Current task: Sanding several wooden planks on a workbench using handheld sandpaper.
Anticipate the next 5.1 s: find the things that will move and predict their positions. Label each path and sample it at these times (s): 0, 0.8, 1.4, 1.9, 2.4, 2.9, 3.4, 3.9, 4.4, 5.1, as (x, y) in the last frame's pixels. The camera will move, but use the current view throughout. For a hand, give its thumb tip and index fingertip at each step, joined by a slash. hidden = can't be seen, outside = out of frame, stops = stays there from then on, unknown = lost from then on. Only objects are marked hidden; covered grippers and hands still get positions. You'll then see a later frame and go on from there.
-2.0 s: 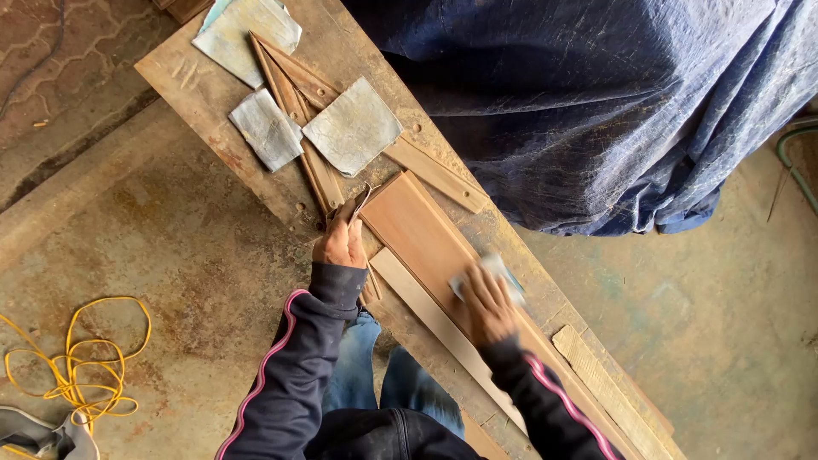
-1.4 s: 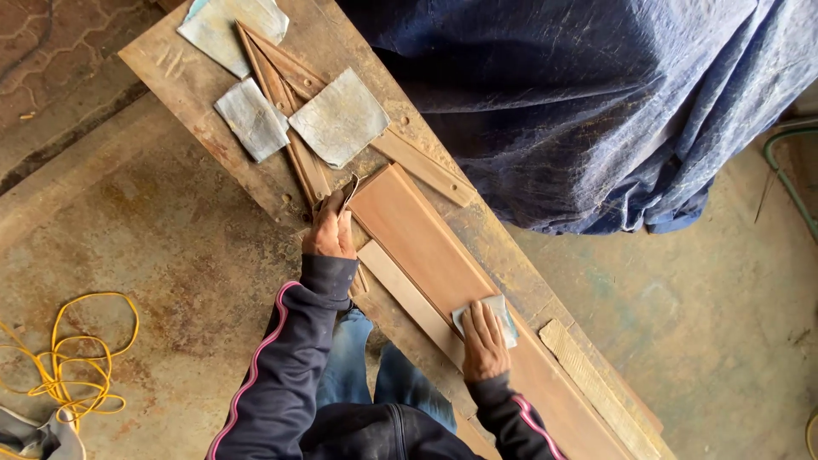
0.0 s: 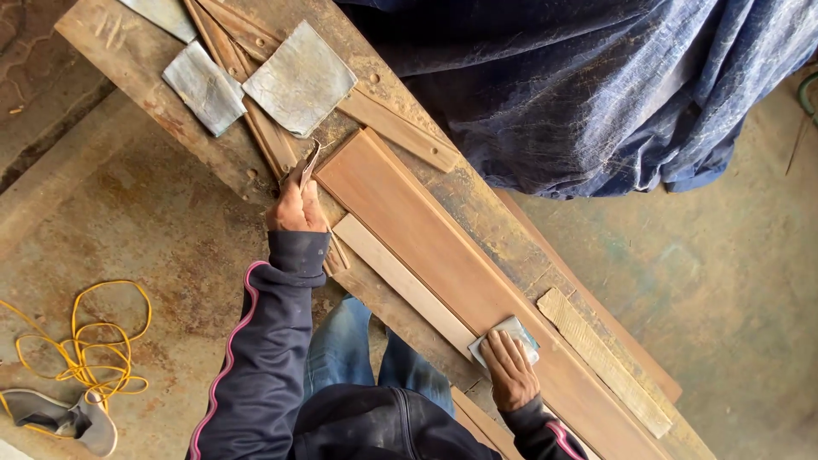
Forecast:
folded blue-grey sandpaper: (505, 345) (497, 325) (421, 230) (434, 242) (511, 358) (494, 315) (487, 306) (497, 318) (510, 308) (537, 374)
frayed reddish-brown sandpaper: (307, 166) (298, 166) (305, 173) (309, 171) (309, 173) (359, 200) (332, 202) (324, 200) (338, 193) (345, 185)
left hand: (311, 181)/(302, 161) (303, 179)/(301, 163) (311, 188)/(307, 172) (313, 184)/(307, 164) (315, 188)/(310, 169) (384, 197)/(356, 200) (341, 220)/(345, 196) (326, 219)/(334, 187) (339, 214)/(349, 185) (346, 210)/(354, 181)
right hand: (496, 358)/(483, 337) (487, 344)/(478, 324) (413, 254)/(395, 229) (418, 263)/(407, 236) (493, 359)/(495, 338) (479, 325)/(484, 305) (466, 317)/(470, 298) (483, 330)/(483, 307) (498, 316)/(506, 295) (524, 379)/(532, 360)

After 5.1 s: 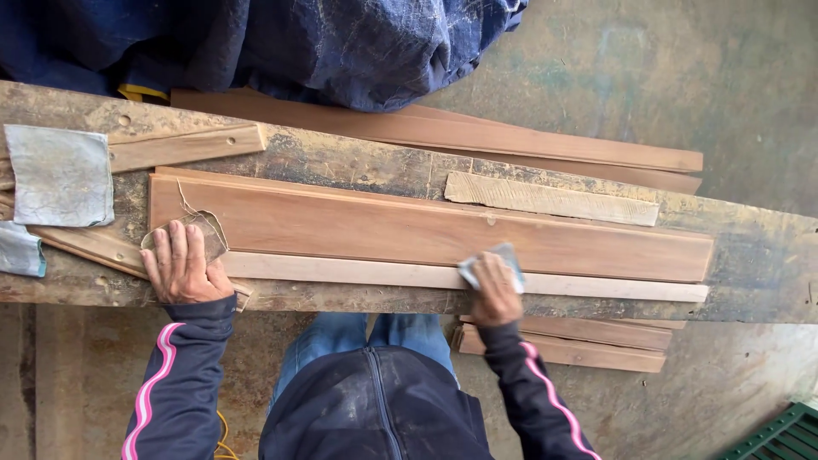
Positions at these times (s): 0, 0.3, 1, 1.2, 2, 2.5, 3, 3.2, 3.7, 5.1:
folded blue-grey sandpaper: (492, 270) (359, 256) (290, 235) (383, 253) (308, 275) (202, 297) (182, 291) (160, 274) (199, 279) (183, 254)
frayed reddish-brown sandpaper: (189, 238) (187, 244) (168, 276) (167, 274) (235, 341) (334, 324) (363, 289) (355, 301) (336, 325) (307, 330)
left hand: (212, 256)/(195, 228) (210, 259)/(192, 230) (196, 284)/(170, 256) (201, 284)/(169, 255) (255, 335)/(230, 324) (358, 317)/(340, 298) (396, 282)/(390, 266) (393, 288)/(392, 271) (358, 330)/(348, 310) (332, 332)/(316, 313)
right hand: (486, 282)/(479, 262) (362, 279)/(345, 256) (292, 263)/(261, 253) (384, 275)/(361, 269) (318, 307)/(291, 297) (228, 318)/(191, 322) (198, 307)/(159, 312) (183, 291)/(142, 296) (206, 304)/(179, 296) (189, 274)/(156, 263)

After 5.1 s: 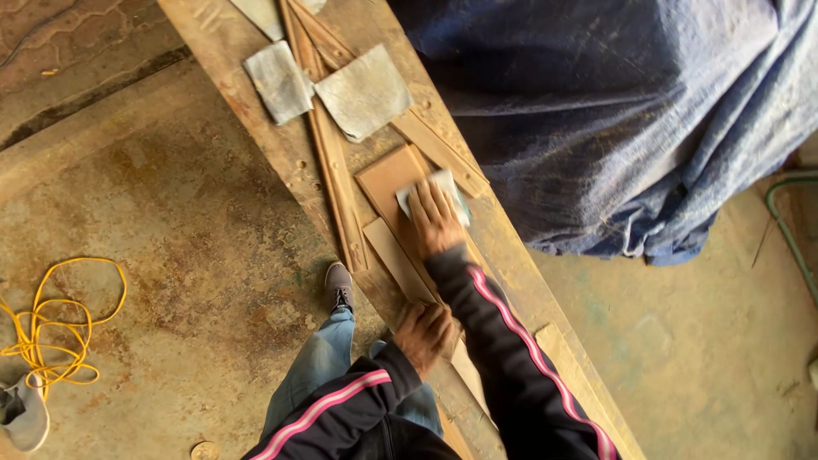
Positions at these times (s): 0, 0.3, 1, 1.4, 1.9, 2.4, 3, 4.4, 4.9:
folded blue-grey sandpaper: (433, 201) (511, 327) (543, 356) (532, 319) (502, 286) (553, 442) (555, 455) (566, 388) (480, 270)
frayed reddish-brown sandpaper: (431, 321) (397, 239) (391, 192) (405, 192) (404, 191) (443, 307) (521, 458) (424, 205) (425, 192)
left hand: (447, 338)/(452, 316) (399, 247)/(408, 227) (394, 209)/(403, 180) (407, 209)/(414, 182) (401, 209)/(410, 182) (445, 305)/(449, 289) (521, 448)/(532, 445) (413, 217)/(433, 205) (408, 202)/(444, 192)
right hand: (417, 213)/(414, 189) (494, 331)/(494, 312) (529, 360)/(535, 337) (512, 328)/(519, 309) (477, 292)/(492, 268) (561, 452)/(562, 436) outside (541, 373)/(563, 375) (459, 284)/(480, 264)

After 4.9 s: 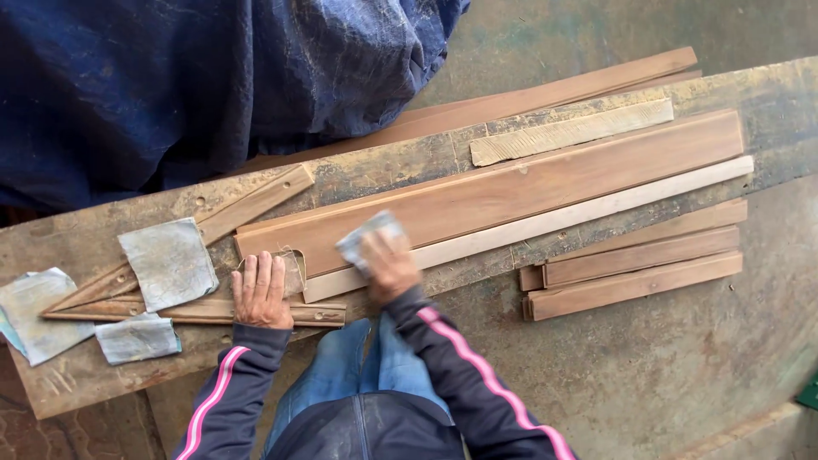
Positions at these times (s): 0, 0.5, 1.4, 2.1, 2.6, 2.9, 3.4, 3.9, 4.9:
folded blue-grey sandpaper: (372, 243) (396, 242) (427, 220) (341, 237) (421, 213) (414, 224) (356, 236) (275, 246) (448, 207)
frayed reddish-brown sandpaper: (274, 275) (271, 273) (269, 276) (265, 279) (264, 292) (265, 300) (271, 315) (282, 307) (222, 275)
left hand: (280, 292)/(278, 258) (273, 290)/(274, 258) (272, 293)/(273, 261) (274, 294)/(265, 265) (272, 305)/(266, 277) (273, 312)/(265, 284) (283, 318)/(263, 301) (292, 307)/(273, 296) (228, 293)/(225, 264)
right hand: (378, 266)/(364, 243) (399, 258)/(394, 238) (413, 238)/(417, 211) (363, 244)/(346, 221) (426, 236)/(413, 212) (419, 252)/(395, 236) (381, 252)/(359, 252) (292, 262)/(271, 260) (410, 232)/(404, 212)

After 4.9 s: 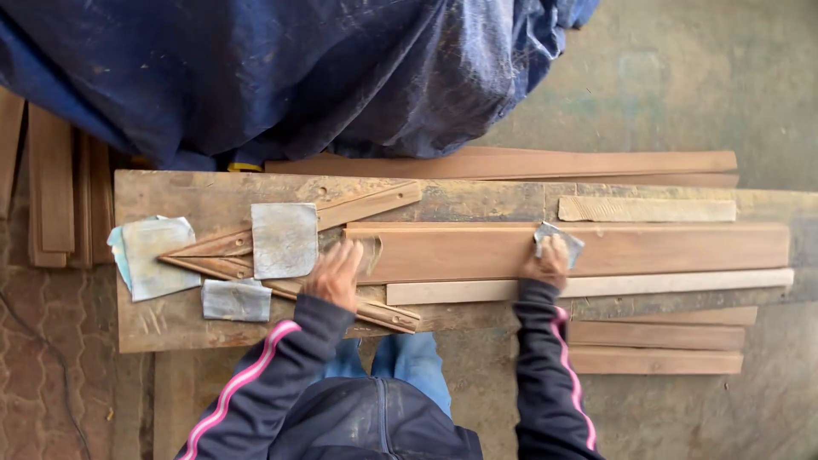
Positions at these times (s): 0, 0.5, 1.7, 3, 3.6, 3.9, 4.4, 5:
folded blue-grey sandpaper: (559, 245) (523, 238) (532, 258) (719, 232) (700, 253) (564, 240) (725, 257) (727, 236)
frayed reddish-brown sandpaper: (353, 257) (360, 224) (362, 214) (437, 238) (440, 244) (445, 233) (451, 241) (583, 248)
left hand: (352, 274)/(359, 247) (359, 238)/(358, 223) (360, 228)/(361, 214) (439, 256)/(444, 231) (440, 259)/(447, 236) (445, 251)/(452, 229) (456, 260)/(459, 237) (587, 262)/(587, 239)
right hand: (511, 258)/(512, 239) (511, 249)/(520, 228) (520, 261)/(527, 248) (633, 232)/(645, 222) (659, 246)/(670, 243) (549, 255)/(563, 232) (705, 258)/(715, 247) (722, 248)/(720, 238)

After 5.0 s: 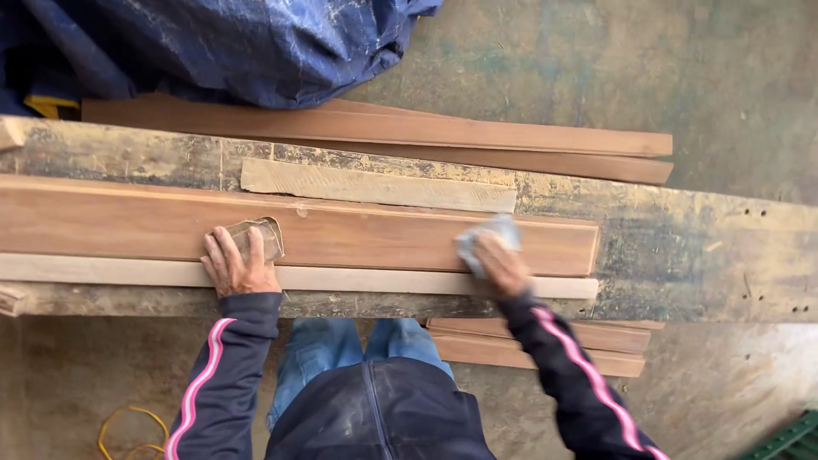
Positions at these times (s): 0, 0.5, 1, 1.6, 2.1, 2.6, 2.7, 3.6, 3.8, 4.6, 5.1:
folded blue-grey sandpaper: (488, 244) (353, 231) (359, 232) (399, 234) (528, 249) (582, 249) (545, 250) (284, 235) (460, 247) (337, 260) (442, 274)
frayed reddish-brown sandpaper: (252, 240) (249, 249) (253, 250) (254, 248) (251, 251) (246, 247) (245, 249) (209, 247) (191, 245) (186, 237) (194, 260)
left hand: (268, 259)/(252, 229) (270, 265)/(253, 234) (268, 267)/(258, 234) (269, 268)/(258, 235) (265, 268)/(256, 236) (263, 268)/(249, 234) (259, 266)/(247, 234) (208, 264)/(214, 233) (188, 263)/(198, 232) (192, 261)/(194, 226) (207, 274)/(195, 245)
right hand: (481, 260)/(475, 245) (359, 257)/(341, 240) (359, 256)/(345, 236) (396, 251)/(385, 234) (507, 249)/(516, 239) (555, 250)/(560, 240) (519, 243)/(531, 239) (271, 251)/(268, 233) (442, 244)/(451, 236) (340, 277)/(341, 251) (444, 294)/(431, 279)

